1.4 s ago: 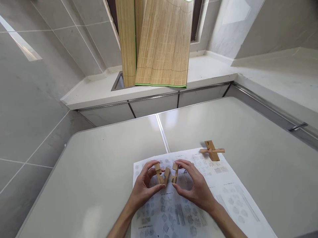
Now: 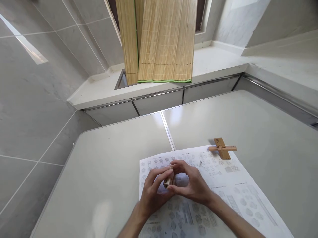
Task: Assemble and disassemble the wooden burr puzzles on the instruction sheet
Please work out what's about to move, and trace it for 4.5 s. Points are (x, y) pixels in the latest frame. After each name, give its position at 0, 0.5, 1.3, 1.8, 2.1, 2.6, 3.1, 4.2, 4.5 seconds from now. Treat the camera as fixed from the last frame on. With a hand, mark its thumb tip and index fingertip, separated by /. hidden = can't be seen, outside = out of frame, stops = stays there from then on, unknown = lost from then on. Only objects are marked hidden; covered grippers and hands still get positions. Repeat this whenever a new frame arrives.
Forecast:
light notched wooden block: (166, 181) (167, 178) (156, 166) (160, 167) (164, 169) (165, 171) (166, 177) (170, 177) (184, 153)
light notched wooden block: (170, 177) (165, 171) (155, 162) (159, 163) (162, 166) (162, 168) (162, 172) (167, 175) (184, 153)
light notched wooden block: (173, 174) (173, 174) (173, 174) (173, 168) (171, 171) (171, 174) (167, 175) (170, 175) (184, 153)
left hand: (173, 186)/(172, 171) (173, 189)/(165, 165) (159, 173)/(154, 157) (165, 174)/(158, 158) (169, 176)/(162, 161) (170, 177)/(164, 163) (172, 184)/(169, 168) (173, 189)/(168, 164) (167, 175)/(163, 158)
right hand: (169, 186)/(171, 165) (174, 173)/(170, 168) (171, 191)/(167, 161) (173, 175)/(173, 158) (173, 176)/(170, 166) (172, 178)/(167, 168) (170, 183)/(165, 173) (173, 170)/(181, 181) (188, 151)/(184, 163)

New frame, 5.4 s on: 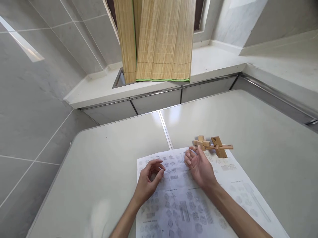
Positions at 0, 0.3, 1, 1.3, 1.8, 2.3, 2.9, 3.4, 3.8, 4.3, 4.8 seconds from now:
brown slotted wooden slat: (219, 147) (219, 147) (219, 147) (219, 147) (219, 147) (219, 147) (219, 147) (219, 147) (219, 147) (219, 147) (219, 141)
left hand: (163, 170)/(163, 163) (164, 170)/(164, 166) (166, 170)/(166, 167) (166, 170)/(167, 168) (166, 169)/(166, 167) (166, 170)/(166, 169) (163, 176)/(150, 182) stops
right hand: (197, 145)/(190, 150) (180, 154)/(180, 162) (173, 164)/(175, 170) (171, 166)/(173, 172) (173, 163)/(175, 169) (172, 164)/(175, 169) (185, 153)/(198, 161) (204, 140)/(206, 155) (216, 136)/(211, 154) (217, 136)/(216, 153) (216, 142)/(219, 155)

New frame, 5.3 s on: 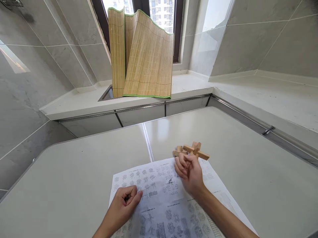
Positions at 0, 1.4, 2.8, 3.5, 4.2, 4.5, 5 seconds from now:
brown slotted wooden slat: (196, 152) (146, 197) (144, 198) (143, 199) (143, 195) (145, 195) (146, 206)
brown slotted wooden slat: (196, 152) (146, 193) (143, 197) (142, 200) (143, 199) (145, 202) (140, 196)
brown slotted wooden slat: (197, 152) (144, 194) (142, 196) (140, 200) (142, 199) (142, 203) (143, 201)
left hand: (142, 192)/(125, 201) (150, 211)/(142, 179) (150, 214)/(142, 180) (148, 213)/(142, 179) (146, 205)/(138, 179) (146, 207)/(141, 180) (153, 219)/(139, 174)
right hand: (183, 155)/(188, 168) (161, 194)/(153, 188) (153, 190)/(152, 192) (152, 194)/(150, 197) (156, 184)/(151, 188) (152, 192)/(153, 194) (152, 196)/(152, 192)

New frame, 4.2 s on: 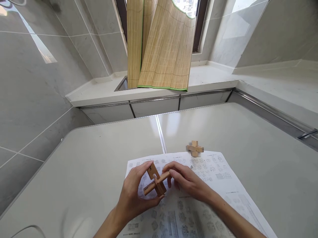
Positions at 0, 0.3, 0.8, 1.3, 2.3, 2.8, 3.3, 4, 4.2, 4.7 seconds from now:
brown slotted wooden slat: (157, 180) (159, 180) (159, 190) (161, 188) (145, 173) (139, 164) (136, 166) stops
brown slotted wooden slat: (157, 182) (159, 186) (154, 179) (156, 183) (167, 168) (166, 170) (158, 185) (157, 181) stops
brown slotted wooden slat: (157, 182) (157, 186) (158, 184) (158, 185) (166, 174) (165, 175) (161, 185) (158, 185) (157, 185) (161, 184)
left hand: (157, 189)/(152, 164) (157, 191)/(155, 166) (164, 203)/(152, 160) (166, 205)/(157, 164) (151, 177)/(146, 158) (140, 172)/(144, 160) (158, 186)/(160, 180) (159, 184)/(159, 186) stops
right hand: (168, 171)/(163, 175) (165, 178)/(165, 180) (165, 181)/(164, 179) (163, 182)/(166, 182) (171, 162)/(172, 170) (171, 163)/(172, 170) (163, 178)/(163, 181) (163, 180)/(162, 182) (164, 180)/(163, 182) (166, 179)/(163, 183)

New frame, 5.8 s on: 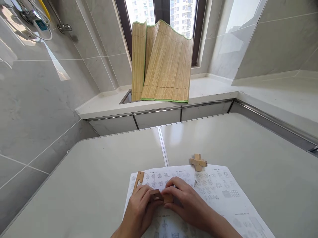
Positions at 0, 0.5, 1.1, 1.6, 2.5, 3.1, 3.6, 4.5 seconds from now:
brown slotted wooden slat: (155, 194) (153, 195) (152, 202) (143, 190) (148, 188) (151, 190) (151, 190) (146, 186)
brown slotted wooden slat: (167, 198) (166, 199) (166, 200) (161, 200) (166, 188) (163, 193) (160, 192) (150, 184)
left hand: (156, 198)/(160, 198) (154, 197)/(157, 200) (156, 200)/(161, 204) (150, 191)/(148, 186) (153, 190)/(149, 179) (150, 188)/(150, 181) (149, 188)/(150, 181) (152, 189)/(152, 173)
right hand: (168, 206)/(162, 197) (166, 205)/(160, 195) (166, 204)/(160, 197) (166, 204)/(161, 197) (170, 188)/(169, 185) (169, 203)/(165, 201) (167, 202)/(162, 205) (168, 192)/(165, 195)

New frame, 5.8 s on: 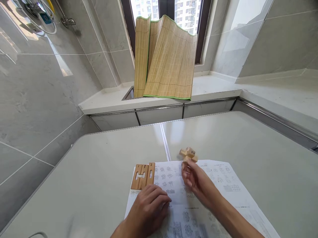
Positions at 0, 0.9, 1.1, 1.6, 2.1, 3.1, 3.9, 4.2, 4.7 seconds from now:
light notched wooden block: (188, 156) (162, 202) (162, 197) (163, 198) (157, 187) (156, 179) (155, 181) (151, 180) (151, 180)
light notched wooden block: (188, 156) (162, 195) (161, 191) (158, 189) (160, 174) (162, 184) (158, 181) stops
light notched wooden block: (189, 155) (163, 189) (164, 190) (160, 188) (168, 169) (170, 170) (165, 181) (162, 182) (162, 182)
left hand: (165, 202)/(172, 204) (166, 218)/(164, 182) (168, 209)/(161, 179) (168, 205)/(160, 180) (154, 190)/(156, 172) (155, 190)/(157, 192) (155, 191)/(153, 195) (142, 175)/(141, 181) (128, 165)/(124, 169)
right hand: (186, 160)/(184, 170) (160, 207)/(167, 203) (162, 197)/(167, 196) (166, 190)/(166, 190) (172, 175)/(170, 174) (171, 177)/(175, 182) (169, 191)/(171, 192) (170, 191)/(164, 190) (182, 184)/(177, 195)

